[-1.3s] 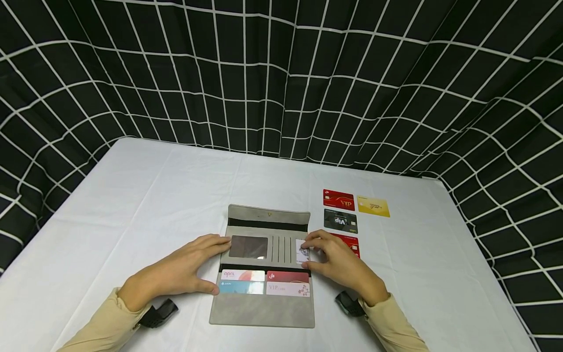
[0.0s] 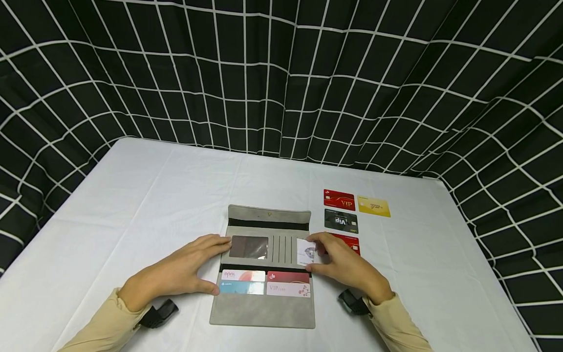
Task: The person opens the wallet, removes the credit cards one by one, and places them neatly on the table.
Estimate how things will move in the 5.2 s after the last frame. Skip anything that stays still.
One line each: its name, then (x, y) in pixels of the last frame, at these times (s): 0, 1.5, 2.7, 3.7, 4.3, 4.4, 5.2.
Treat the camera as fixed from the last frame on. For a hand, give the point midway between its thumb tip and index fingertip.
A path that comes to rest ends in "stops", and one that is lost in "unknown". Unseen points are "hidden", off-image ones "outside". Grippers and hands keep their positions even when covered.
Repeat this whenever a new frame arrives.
silver-white VIP card: (305, 251) (317, 250) (340, 234) (361, 226) (370, 224) (372, 224) (379, 226)
right hand: (311, 254) (331, 245) (357, 230) (378, 219) (387, 216) (389, 216) (398, 219)

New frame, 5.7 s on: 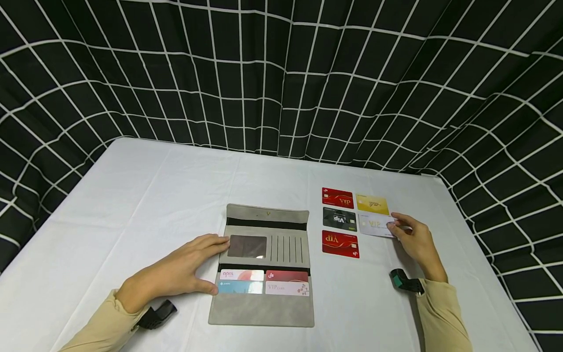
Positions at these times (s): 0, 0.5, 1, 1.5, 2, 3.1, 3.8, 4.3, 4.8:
right hand: (397, 218) (396, 218) (395, 218) (386, 217) (376, 217) (348, 231) (324, 245) (308, 258) (299, 269)

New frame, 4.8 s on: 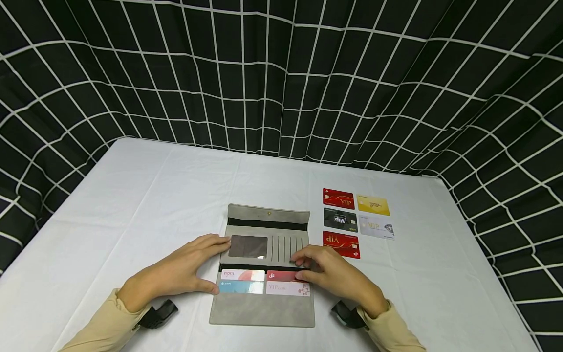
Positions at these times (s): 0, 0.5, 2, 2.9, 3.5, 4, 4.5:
red VIP card: (288, 277) (288, 277) (288, 275) (289, 271) (289, 271) (294, 259) (310, 255)
right hand: (300, 269) (299, 277) (299, 276) (299, 268) (298, 269) (306, 256) (322, 251)

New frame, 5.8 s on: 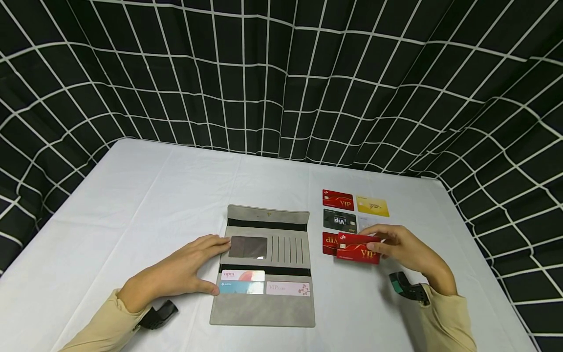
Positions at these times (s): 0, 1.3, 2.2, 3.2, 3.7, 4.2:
red VIP card: (358, 248) (387, 249) (381, 252) stops
right hand: (369, 241) (396, 241) (392, 246) (388, 240) (374, 237) (357, 244)

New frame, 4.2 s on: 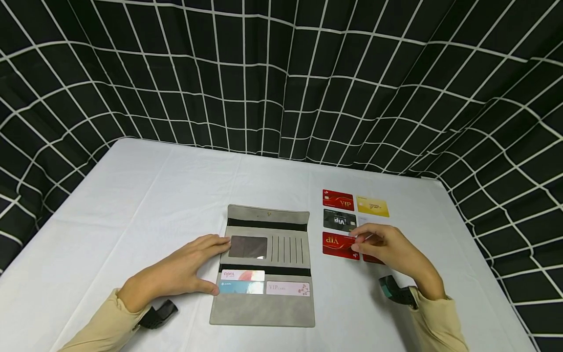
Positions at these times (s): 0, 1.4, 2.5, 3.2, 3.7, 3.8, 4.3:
right hand: (357, 244) (319, 268) (301, 290) stops

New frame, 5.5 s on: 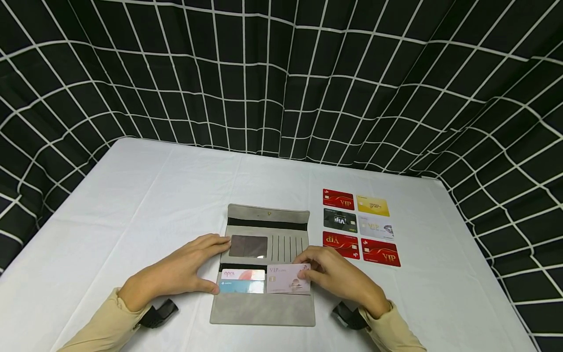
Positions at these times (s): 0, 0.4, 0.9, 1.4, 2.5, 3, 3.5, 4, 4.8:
pink floral VIP card: (289, 279) (291, 279) (308, 255) (326, 241) (369, 225) (382, 222) (394, 217) (400, 215) (414, 213)
right hand: (301, 274) (302, 275) (319, 254) (340, 239) (383, 221) (398, 216) (409, 212) (415, 209) (429, 206)

